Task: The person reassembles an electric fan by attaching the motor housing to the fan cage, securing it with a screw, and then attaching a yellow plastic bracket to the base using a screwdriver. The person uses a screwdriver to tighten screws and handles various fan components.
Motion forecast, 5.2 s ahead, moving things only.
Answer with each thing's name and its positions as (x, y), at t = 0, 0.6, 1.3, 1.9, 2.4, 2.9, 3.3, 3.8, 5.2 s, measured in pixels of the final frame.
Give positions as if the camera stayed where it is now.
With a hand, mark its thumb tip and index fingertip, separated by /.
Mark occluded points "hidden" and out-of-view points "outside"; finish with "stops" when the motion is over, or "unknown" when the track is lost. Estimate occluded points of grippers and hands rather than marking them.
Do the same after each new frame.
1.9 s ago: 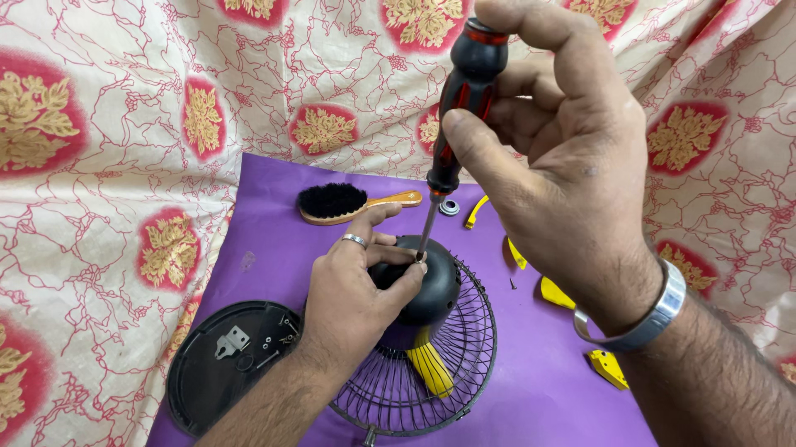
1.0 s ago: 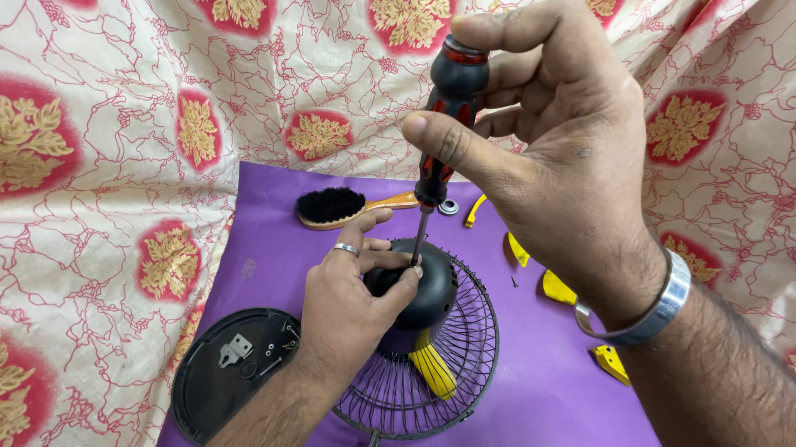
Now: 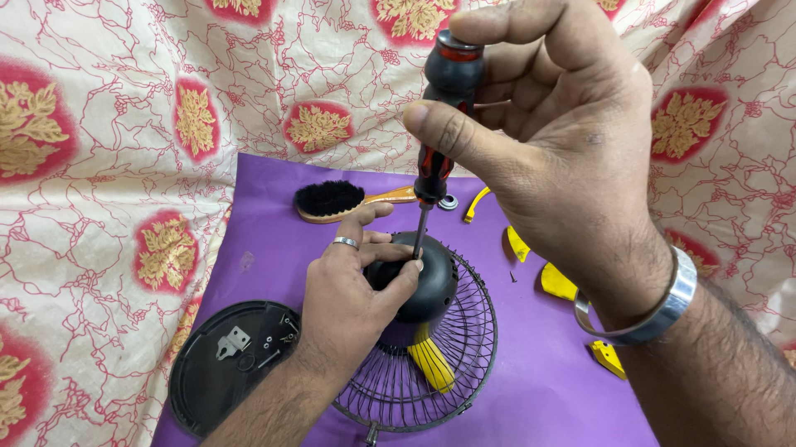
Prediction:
left hand: (415, 269)/(389, 211) (415, 267)/(389, 212) (416, 266)/(379, 209) (420, 286)/(399, 264) stops
right hand: (424, 112)/(470, 40) (439, 122)/(474, 37) (438, 129)/(468, 49) (415, 118)/(459, 44) (429, 113)/(449, 43) (428, 111)/(448, 40) (424, 129)/(442, 39) (403, 127)/(406, 23) (409, 115)/(447, 35)

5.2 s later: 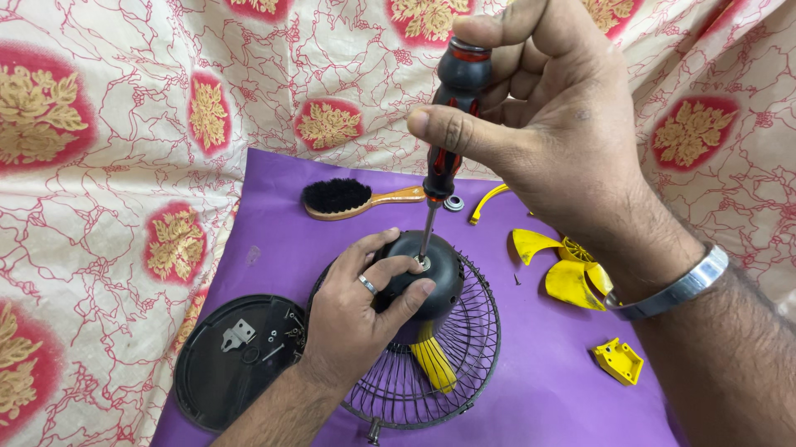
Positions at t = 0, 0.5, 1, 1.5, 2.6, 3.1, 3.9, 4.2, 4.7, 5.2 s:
black and red screwdriver: (448, 149) (434, 131) (431, 126) (437, 127) (441, 129) (459, 154) (447, 154) (444, 157) (446, 159) (474, 152)
right hand: (426, 117)/(467, 39) (413, 149)/(449, 60) (436, 144)/(468, 66) (426, 148)/(463, 65) (431, 149)/(454, 63) (440, 126)/(473, 58) (453, 135)/(485, 70) (445, 138)/(486, 73) (435, 139)/(490, 66) (452, 134)/(487, 61)

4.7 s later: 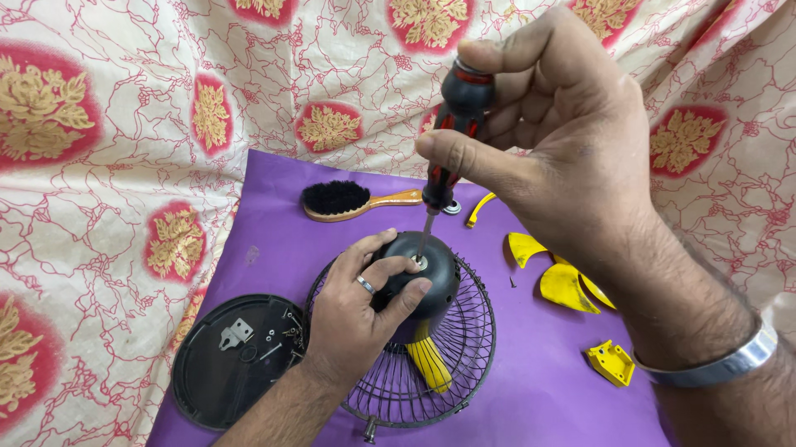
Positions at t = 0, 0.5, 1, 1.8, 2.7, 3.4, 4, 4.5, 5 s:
black and red screwdriver: (448, 159) (464, 155) (470, 159) (525, 131) (509, 300) (489, 288) stops
black fan motor with wire cage: (415, 320) (415, 320) (415, 320) (415, 320) (415, 320) (398, 295) (406, 296) (400, 303) (408, 294)
wooden brush with black bristles: (361, 201) (361, 201) (361, 201) (361, 201) (361, 201) (361, 201) (371, 196) (466, 237) (505, 287)
left hand: (424, 287)/(409, 264) (426, 287)/(408, 265) (427, 290)/(409, 266) (425, 288)/(408, 261) (424, 266)/(411, 247) (399, 265)/(352, 219) (411, 315)/(346, 241) (413, 319)/(351, 250) (426, 317)/(358, 258)
right hand: (435, 141)/(490, 72) (452, 137)/(487, 67) (439, 138)/(480, 67) (536, 96)/(596, 18) (512, 318)/(529, 324) (433, 221)/(437, 198) (398, 213)/(400, 199) (492, 252)/(512, 297) (523, 317)/(527, 362)

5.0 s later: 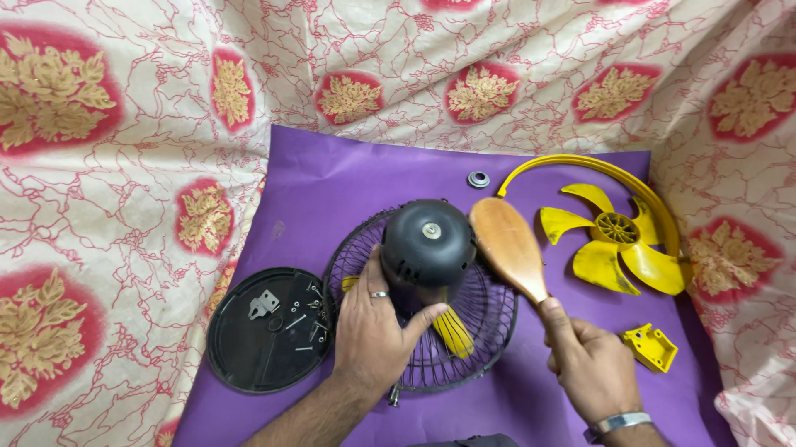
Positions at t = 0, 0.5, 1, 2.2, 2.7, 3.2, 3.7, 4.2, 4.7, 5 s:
black fan motor with wire cage: (424, 281) (404, 225) (399, 219) (399, 219) (399, 219) (399, 219) (395, 215) (395, 187) stops
wooden brush with black bristles: (529, 279) (520, 272) (481, 309) (324, 253) (263, 205) (275, 209) stops
yellow plastic bracket: (650, 348) (650, 348) (650, 348) (650, 348) (650, 348) (650, 348) (650, 348) (650, 348) (627, 323) (581, 311)
left hand: (443, 310)/(371, 246) (413, 242)/(348, 195) (342, 264)/(322, 219) (333, 257)/(341, 274) (262, 208)/(272, 224) (303, 210)/(287, 197) (348, 227)/(324, 244) (347, 195)/(322, 214) (340, 264)/(317, 255) (380, 306)/(372, 295)
right hand: (546, 307)/(548, 350) (532, 293)/(530, 337) (510, 337)/(529, 380) (323, 274)/(331, 296) (408, 257)/(411, 280) (477, 238)/(499, 237) (471, 236)/(466, 247) (468, 212)/(465, 225) (592, 325)/(638, 298) (552, 321)/(587, 290)

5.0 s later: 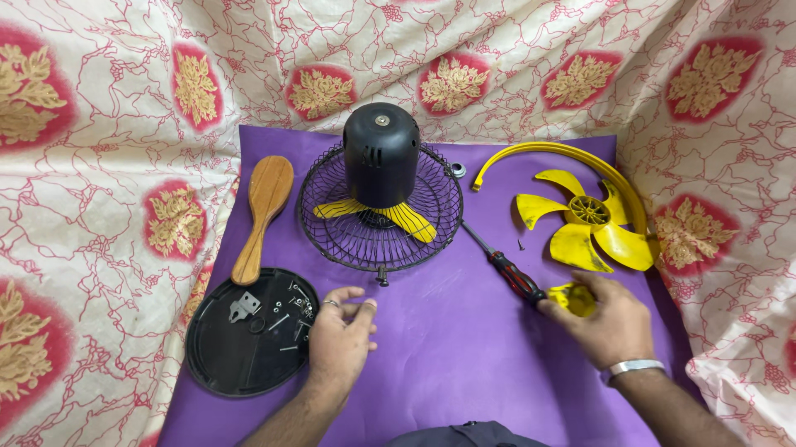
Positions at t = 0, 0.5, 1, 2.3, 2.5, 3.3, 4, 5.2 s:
yellow plastic bracket: (571, 299) (477, 329) (477, 329) (477, 329) (477, 329) (477, 329) (483, 326) (479, 309)
yellow five-blade fan propeller: (588, 211) (588, 211) (588, 211) (588, 211) (588, 211) (588, 211) (581, 228) (581, 235)
small dark screw: (521, 245) (521, 245) hidden (340, 325) (306, 319) hidden hidden hidden
left hand: (374, 303)/(365, 295) (436, 352)/(431, 328) (367, 349)/(359, 332) (311, 335)/(304, 336) (264, 325)/(263, 328) (375, 324)/(373, 315) (483, 359)/(464, 303) (489, 335)/(466, 298)
right hand: (543, 310)/(575, 278) (480, 303)/(489, 287) (529, 257)/(531, 252) (342, 327)/(348, 324) (311, 322)/(315, 324) (524, 268)/(529, 262) (591, 283)/(585, 285) (630, 230)/(637, 224)

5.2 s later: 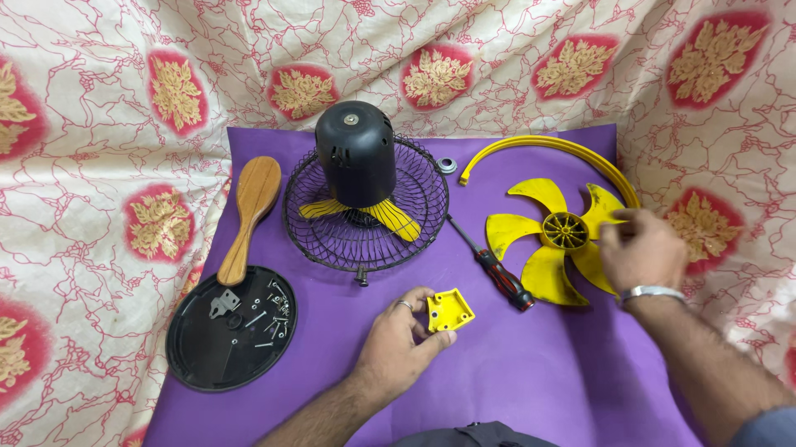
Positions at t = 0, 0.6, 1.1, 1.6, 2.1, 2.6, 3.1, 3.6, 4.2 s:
yellow plastic bracket: (449, 310) (427, 295) (401, 309) (388, 321) (397, 311) (397, 311) (397, 311) (397, 311) hidden
left hand: (453, 339)/(434, 300) (396, 288)/(418, 310) (370, 307)/(382, 321) (261, 342)/(257, 338) (228, 352)/(222, 352) (210, 346)/(223, 344) (201, 346)/(213, 356) (233, 347)/(244, 344) (320, 332)/(334, 334)
right hand: (609, 227)/(617, 220) (451, 289)/(438, 288) (421, 301)/(415, 302) (404, 314)/(413, 315) (308, 324)/(313, 321) (250, 325)/(249, 314) (238, 320)/(241, 316) (240, 333)/(245, 330) (331, 329)/(327, 304)

